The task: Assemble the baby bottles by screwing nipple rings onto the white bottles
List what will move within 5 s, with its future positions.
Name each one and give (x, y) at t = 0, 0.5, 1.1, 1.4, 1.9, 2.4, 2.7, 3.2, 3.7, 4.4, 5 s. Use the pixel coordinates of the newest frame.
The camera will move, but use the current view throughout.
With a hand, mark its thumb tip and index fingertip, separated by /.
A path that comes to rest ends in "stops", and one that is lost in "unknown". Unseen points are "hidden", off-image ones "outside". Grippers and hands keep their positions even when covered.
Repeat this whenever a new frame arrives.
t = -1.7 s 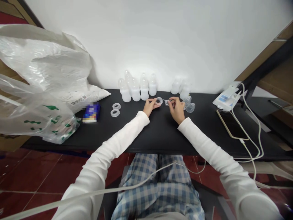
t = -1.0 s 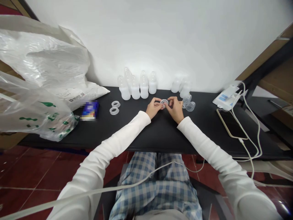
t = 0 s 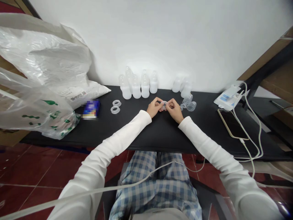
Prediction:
translucent screw ring: (164, 105) (164, 106) (164, 103) (164, 103) (164, 103) (164, 103) (165, 102) (164, 103) (164, 103) (165, 101) (169, 102)
clear silicone nipple: (164, 105) (164, 105) (164, 104) (164, 103) (164, 103) (164, 103) (165, 102) (164, 103) (164, 102) (166, 98) (170, 100)
left hand: (166, 103)/(163, 103) (166, 105)/(162, 104) (163, 106)/(159, 101) (164, 105)/(160, 102) (163, 105)/(160, 103) (164, 106)/(161, 103) (164, 105)/(161, 102) (165, 104)/(161, 103) (165, 104)/(161, 103) (164, 101)/(161, 99) (160, 106)/(160, 101)
right hand: (164, 103)/(168, 105) (163, 103)/(168, 106) (163, 103)/(167, 102) (164, 104)/(168, 103) (163, 104)/(168, 104) (162, 105)/(168, 104) (163, 104)/(168, 103) (165, 102)/(168, 103) (164, 102)/(168, 103) (169, 99)/(169, 98) (169, 100)/(169, 98)

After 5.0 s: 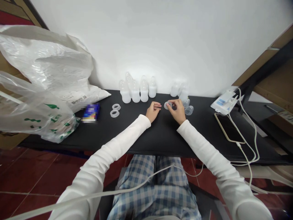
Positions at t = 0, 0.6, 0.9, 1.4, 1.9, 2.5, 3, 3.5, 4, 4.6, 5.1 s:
translucent screw ring: (167, 106) (165, 109) (165, 109) (165, 109) (165, 109) (161, 103) (162, 104) (161, 106) stops
white baby bottle: (184, 94) (184, 94) (183, 95) (164, 98) (149, 99) (152, 103) (154, 103) (153, 105) (153, 104) (154, 105) (155, 105)
left hand: (158, 109)/(159, 105) (157, 110)/(159, 106) (157, 110)/(158, 106) (166, 110)/(158, 96) (148, 105)/(145, 98) (148, 107)/(149, 100) (149, 108)/(153, 100) (147, 108)/(153, 101) (147, 108)/(153, 101) (148, 108)/(154, 102) (149, 105)/(155, 103)
right hand: (167, 104)/(168, 102) (183, 93)/(184, 88) (184, 94)/(183, 89) (168, 100)/(167, 93) (163, 106)/(166, 98) (163, 104)/(167, 97) (164, 105)/(164, 102) (164, 105)/(165, 100) (161, 108)/(160, 103) (160, 110)/(161, 104) (163, 105)/(160, 108)

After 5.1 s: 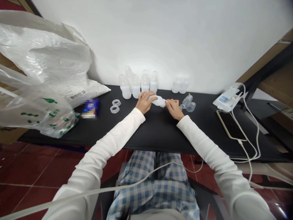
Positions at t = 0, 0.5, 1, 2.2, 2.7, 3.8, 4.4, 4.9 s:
translucent screw ring: (163, 103) (163, 102) (164, 101) (164, 99) (166, 104) (154, 84) stops
clear silicone nipple: (166, 104) (166, 103) (167, 102) (168, 99) (170, 104) (155, 80) stops
white baby bottle: (157, 101) (156, 101) (156, 100) (157, 99) (158, 105) (154, 94) (153, 91) (153, 91)
clear dome cap: (186, 102) (186, 102) (186, 102) (171, 99) (171, 104) (155, 78) stops
left hand: (150, 101)/(156, 99) (149, 101)/(156, 98) (149, 100)/(157, 98) (155, 104)/(158, 96) (162, 104)/(160, 104) (155, 98)/(150, 94) (152, 98)/(151, 97) (129, 109)/(125, 105)
right hand: (165, 101)/(161, 104) (161, 105)/(162, 100) (162, 103)/(162, 101) (177, 96)/(176, 93) (178, 98)/(173, 99) (173, 99)/(176, 105) (176, 104)/(177, 105) (178, 107)/(175, 105)

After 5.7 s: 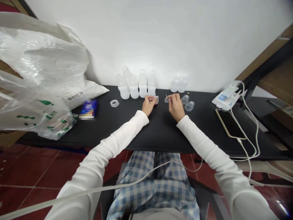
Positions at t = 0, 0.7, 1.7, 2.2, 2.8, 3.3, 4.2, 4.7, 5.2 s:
translucent screw ring: (156, 100) (162, 104) (162, 105) (162, 104) (161, 102) stops
clear silicone nipple: (167, 100) (164, 103) (163, 105) (162, 103) (161, 101) stops
left hand: (157, 97)/(153, 98) (163, 100)/(162, 100) (164, 102)/(161, 103) (162, 103)/(161, 102) (161, 102)/(159, 100) (159, 100)/(158, 100) (159, 103)/(157, 100) stops
right hand: (170, 99)/(166, 98) (165, 102)/(166, 101) (161, 102)/(165, 104) (161, 102)/(163, 101) (161, 100)/(160, 100) (159, 99)/(159, 100) (158, 102)/(159, 99) stops

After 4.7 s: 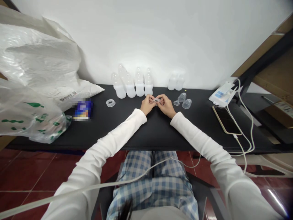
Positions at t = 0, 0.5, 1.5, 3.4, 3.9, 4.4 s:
translucent screw ring: (157, 100) (156, 101) (167, 96) (158, 102) (159, 100) (156, 101)
clear silicone nipple: (157, 100) (157, 100) (169, 95) (161, 103) stops
white baby bottle: (172, 82) (172, 82) (172, 82) (147, 101) stops
left hand: (156, 103)/(154, 100) (156, 102)/(153, 99) (157, 98)/(158, 93) (144, 94)/(142, 99) (144, 94)/(142, 98) (142, 93)/(142, 101)
right hand: (155, 101)/(156, 99) (156, 102)/(155, 98) (164, 94)/(166, 95) (157, 106)/(155, 99) (156, 106)/(158, 95) (159, 104)/(154, 103)

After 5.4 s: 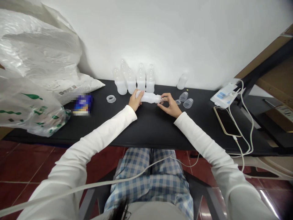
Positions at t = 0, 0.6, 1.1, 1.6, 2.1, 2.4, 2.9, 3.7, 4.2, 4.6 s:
translucent screw ring: (159, 99) (159, 100) (163, 100) (164, 101) (165, 101) (165, 102) (162, 95) (160, 94) (163, 101) (163, 103)
white baby bottle: (147, 97) (148, 98) (152, 97) (153, 99) (154, 99) (154, 98) (151, 95) (148, 94) (152, 100) (153, 103)
clear dome cap: (184, 97) (184, 97) (184, 97) (184, 97) (184, 97) (184, 97) (179, 95) (173, 93) (166, 101) (167, 103)
left hand: (144, 89)/(142, 95) (147, 91)/(143, 95) (150, 96)/(149, 91) (152, 105)/(147, 97) (148, 101)/(148, 102) (148, 104)/(147, 103) (147, 99)/(147, 100) (148, 99)/(144, 92) (151, 99)/(147, 97) (153, 98)/(147, 100)
right hand: (157, 105)/(160, 98) (158, 103)/(159, 97) (161, 103)/(161, 98) (162, 103)/(163, 102) (164, 100)/(165, 105) (166, 98)/(166, 107) (181, 85)/(174, 90) (179, 89)/(176, 89) (171, 96)/(170, 96) (172, 98)/(169, 99)

